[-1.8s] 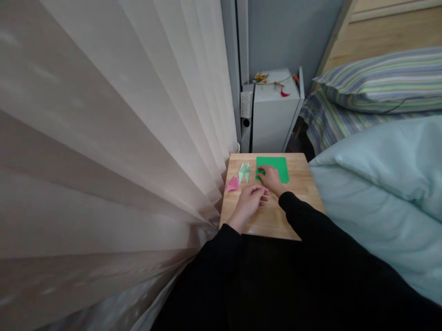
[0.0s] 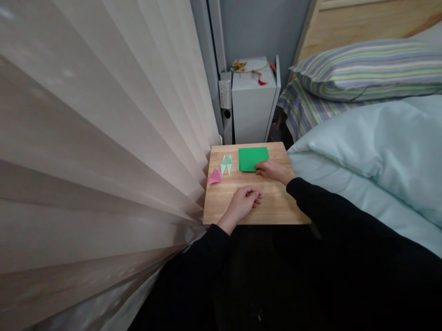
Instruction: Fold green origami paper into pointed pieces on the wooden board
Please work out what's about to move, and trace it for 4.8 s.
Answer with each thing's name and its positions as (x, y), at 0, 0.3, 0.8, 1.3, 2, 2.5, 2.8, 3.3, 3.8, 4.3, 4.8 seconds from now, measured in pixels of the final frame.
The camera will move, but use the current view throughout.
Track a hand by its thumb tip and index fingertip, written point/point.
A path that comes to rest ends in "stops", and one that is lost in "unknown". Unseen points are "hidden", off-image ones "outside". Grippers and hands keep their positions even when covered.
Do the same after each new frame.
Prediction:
green origami paper sheet: (253, 159) (253, 159) (258, 175) (253, 199) (254, 201) (255, 201) (254, 200) (255, 202) (256, 198) (255, 196) (255, 193)
left hand: (259, 192)/(262, 196) (259, 192)/(262, 197) (234, 183)/(238, 179) (257, 207)/(255, 192) (252, 201)/(250, 187) (251, 201)/(250, 186) (251, 201)/(250, 186) (251, 201)/(250, 188) (253, 201)/(247, 185) (254, 217)/(255, 203) (253, 206)/(252, 203)
right hand: (257, 172)/(258, 174) (259, 169)/(258, 171) (272, 170)/(271, 174) (263, 194)/(263, 186) (249, 198)/(250, 185) (249, 198)/(251, 185) (249, 198)/(250, 185) (250, 196)/(251, 184) (262, 190)/(263, 180) (261, 197)/(254, 194) (257, 212)/(251, 201)

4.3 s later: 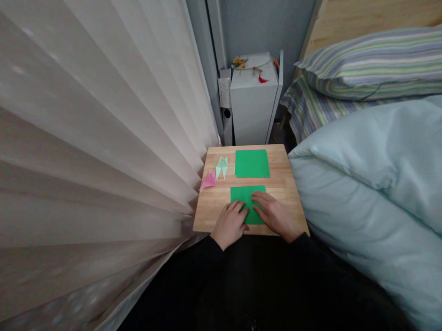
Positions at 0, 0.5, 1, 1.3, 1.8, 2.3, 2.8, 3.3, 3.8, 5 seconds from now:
left hand: (248, 227)/(250, 212) (247, 215)/(246, 211) (246, 212)/(243, 216) (242, 201)/(240, 204) (264, 219)/(258, 201) (263, 219)/(259, 200) (262, 217)/(257, 199) (262, 218)/(258, 199) (249, 214)/(249, 198) (255, 212)/(252, 197)
right hand: (256, 206)/(249, 202) (252, 221)/(246, 209) (252, 210)/(254, 212) (260, 199)/(263, 202) (261, 197)/(262, 198) (261, 197)/(263, 198) (261, 196)/(263, 197) (261, 196)/(263, 197) (252, 213)/(249, 199) (259, 206)/(258, 201)

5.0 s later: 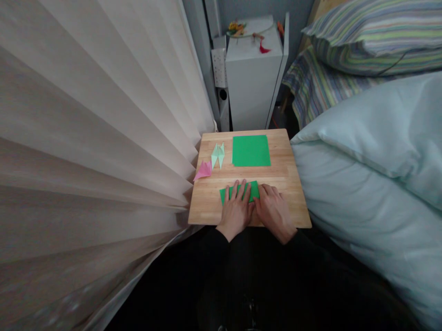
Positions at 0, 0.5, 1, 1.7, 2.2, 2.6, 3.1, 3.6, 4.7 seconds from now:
green origami paper sheet: (240, 193) (259, 203) (255, 197) (256, 196) (255, 196) (252, 194) stops
left hand: (254, 203)/(251, 186) (249, 203)/(254, 192) (247, 196)/(247, 184) (246, 195)/(246, 181) (246, 195)/(246, 181) (243, 192)/(244, 178) (237, 195)/(240, 177) (238, 195)/(240, 178) (242, 193)/(245, 181)
right hand: (258, 197)/(257, 191) (262, 188)/(262, 179) (253, 193)/(253, 181) (250, 198)/(251, 181) (249, 198)/(250, 182) (250, 197)/(248, 182) (251, 194)/(248, 180) (247, 195)/(247, 180) (247, 195)/(250, 178)

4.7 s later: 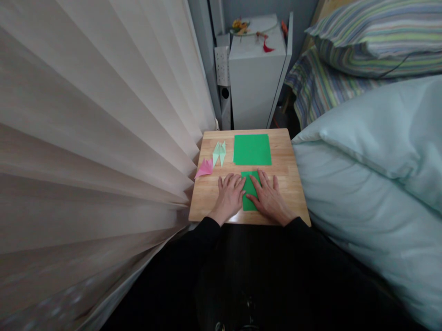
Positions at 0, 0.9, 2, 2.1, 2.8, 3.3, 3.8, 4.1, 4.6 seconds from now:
left hand: (243, 192)/(246, 179) (243, 191)/(245, 179) (242, 195)/(244, 177) (242, 195)/(243, 176) (226, 190)/(237, 185) (229, 189)/(239, 184) (231, 187)/(237, 185) stops
right hand: (248, 193)/(251, 176) (246, 192)/(248, 177) (242, 203)/(248, 177) (241, 203)/(247, 177) (251, 209)/(245, 181) (245, 194)/(238, 184) (246, 198)/(240, 182) stops

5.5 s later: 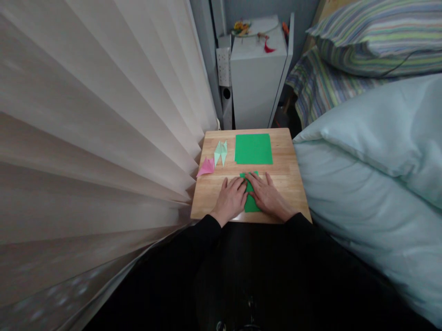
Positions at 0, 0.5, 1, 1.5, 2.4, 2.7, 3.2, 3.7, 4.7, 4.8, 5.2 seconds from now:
left hand: (247, 193)/(248, 184) (244, 192)/(246, 176) (242, 193)/(244, 176) (242, 193)/(243, 176) (241, 190)/(243, 178) (239, 189)/(242, 177) (240, 193)/(243, 178) (241, 198)/(242, 177) (233, 196)/(241, 174) (233, 196)/(242, 173) (233, 195)/(237, 170)

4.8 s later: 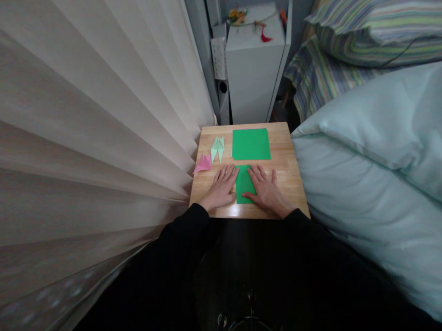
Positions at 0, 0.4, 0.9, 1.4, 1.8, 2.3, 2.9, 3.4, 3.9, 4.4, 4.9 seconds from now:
left hand: (231, 193)/(239, 169) (230, 192)/(235, 166) (230, 192)/(231, 164) (230, 191)/(231, 163) (236, 188)/(240, 168) (240, 192)/(246, 175) (248, 186)/(250, 174) (253, 184)/(257, 169) stops
right hand: (242, 191)/(247, 170) (243, 192)/(239, 176) (237, 193)/(236, 177) (237, 193)/(235, 178) (238, 193)/(238, 175) (248, 191)/(246, 172) (252, 183)/(249, 168) (255, 183)/(251, 168) (258, 189)/(251, 174) (258, 203)/(251, 190) (256, 216)/(253, 204)

